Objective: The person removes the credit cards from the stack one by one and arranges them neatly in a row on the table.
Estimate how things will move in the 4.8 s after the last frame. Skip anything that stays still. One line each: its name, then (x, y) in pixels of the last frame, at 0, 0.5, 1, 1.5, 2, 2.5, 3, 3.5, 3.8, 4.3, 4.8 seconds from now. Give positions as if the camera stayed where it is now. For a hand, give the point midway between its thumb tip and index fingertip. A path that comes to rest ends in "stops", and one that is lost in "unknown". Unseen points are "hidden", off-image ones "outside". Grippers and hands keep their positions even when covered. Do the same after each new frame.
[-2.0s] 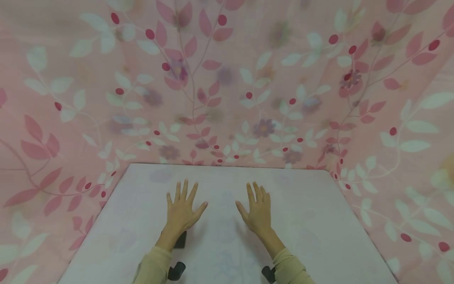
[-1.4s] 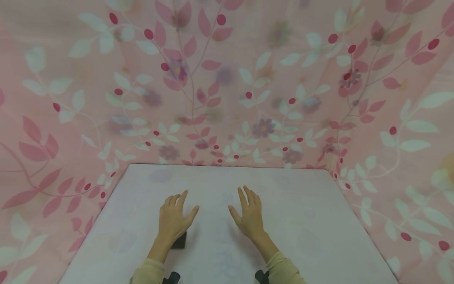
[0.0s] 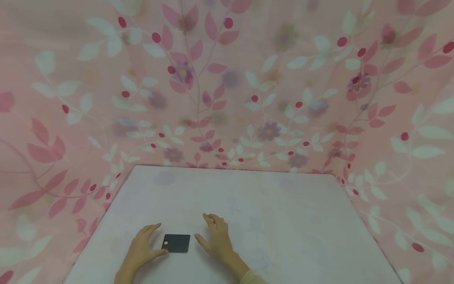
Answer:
black credit card: (176, 243) (176, 243) (176, 243) (176, 243) (176, 243) (176, 244) (176, 243) (176, 241) (178, 235) (184, 229) (197, 224)
left hand: (162, 239) (159, 245) (161, 245) (161, 246) (162, 246) (162, 246) (162, 246) (162, 243) (165, 238) (171, 231) (184, 226)
right hand: (197, 226) (183, 237) (180, 242) (180, 245) (181, 246) (180, 246) (180, 245) (180, 242) (183, 237) (189, 229) (203, 224)

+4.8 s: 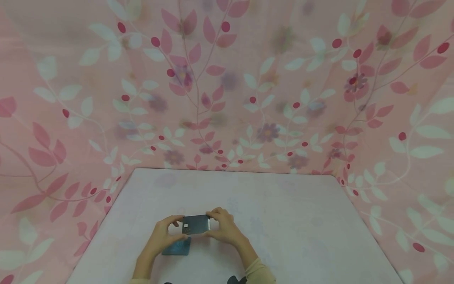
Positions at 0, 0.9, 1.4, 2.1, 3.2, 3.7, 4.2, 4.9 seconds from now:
black credit card: (196, 225) (215, 219) (225, 215) (238, 212) (260, 207) (273, 207) (279, 209) (283, 215)
left hand: (184, 228) (203, 222) (213, 218) (227, 214) (251, 209) (262, 209) (270, 212) (273, 217)
right hand: (203, 225) (222, 220) (232, 217) (244, 213) (267, 209) (279, 209) (287, 211) (289, 218)

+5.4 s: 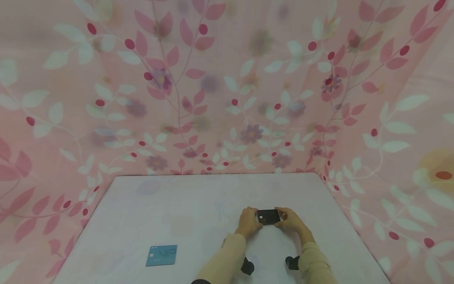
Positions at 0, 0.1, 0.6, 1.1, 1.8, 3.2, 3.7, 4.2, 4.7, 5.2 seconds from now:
left hand: (259, 220) (259, 220) (259, 220) (258, 220) (257, 220) (257, 220) (257, 220) (254, 221) (249, 222) (247, 223)
right hand: (275, 218) (275, 219) (275, 219) (275, 219) (275, 220) (276, 219) (277, 219) (278, 219) (273, 221) (267, 224)

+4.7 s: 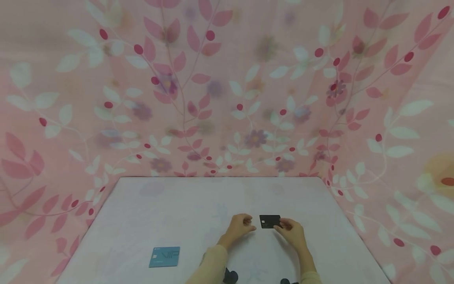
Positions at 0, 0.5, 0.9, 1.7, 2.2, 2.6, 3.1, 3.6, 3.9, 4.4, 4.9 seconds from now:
left hand: (252, 225) (250, 226) (245, 228) (231, 234) (223, 238) (214, 242) (202, 244) (190, 244) (181, 245) (165, 245) (154, 248)
right hand: (277, 225) (270, 228) (264, 231) (250, 235) (240, 240) (230, 245) (220, 246) (209, 247) (199, 249) (190, 248) (181, 250)

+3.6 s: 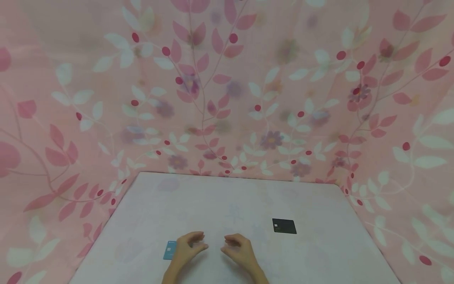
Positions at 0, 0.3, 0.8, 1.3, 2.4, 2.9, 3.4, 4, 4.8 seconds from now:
blue credit card: (171, 250) (171, 250) (171, 250) (171, 250) (171, 250) (180, 250) (179, 251) (179, 249) (180, 245)
left hand: (203, 240) (195, 240) (180, 239) (169, 241) (167, 250) (168, 253) (168, 253) (169, 251) (169, 249)
right hand: (222, 245) (213, 245) (204, 244) (195, 245) (180, 255) (181, 255) (182, 255) (182, 253) (185, 248)

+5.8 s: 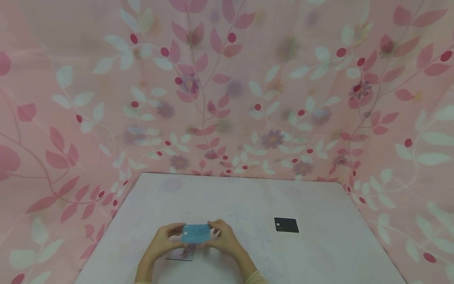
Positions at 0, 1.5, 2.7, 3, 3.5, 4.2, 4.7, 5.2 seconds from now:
blue credit card: (196, 234) (222, 222) (237, 220) (240, 218) (246, 219) (251, 220) (255, 221) (256, 223)
left hand: (184, 236) (210, 224) (226, 221) (230, 220) (235, 220) (242, 221) (245, 223) (246, 225)
right hand: (203, 235) (229, 224) (244, 222) (247, 221) (253, 221) (258, 222) (261, 224) (263, 226)

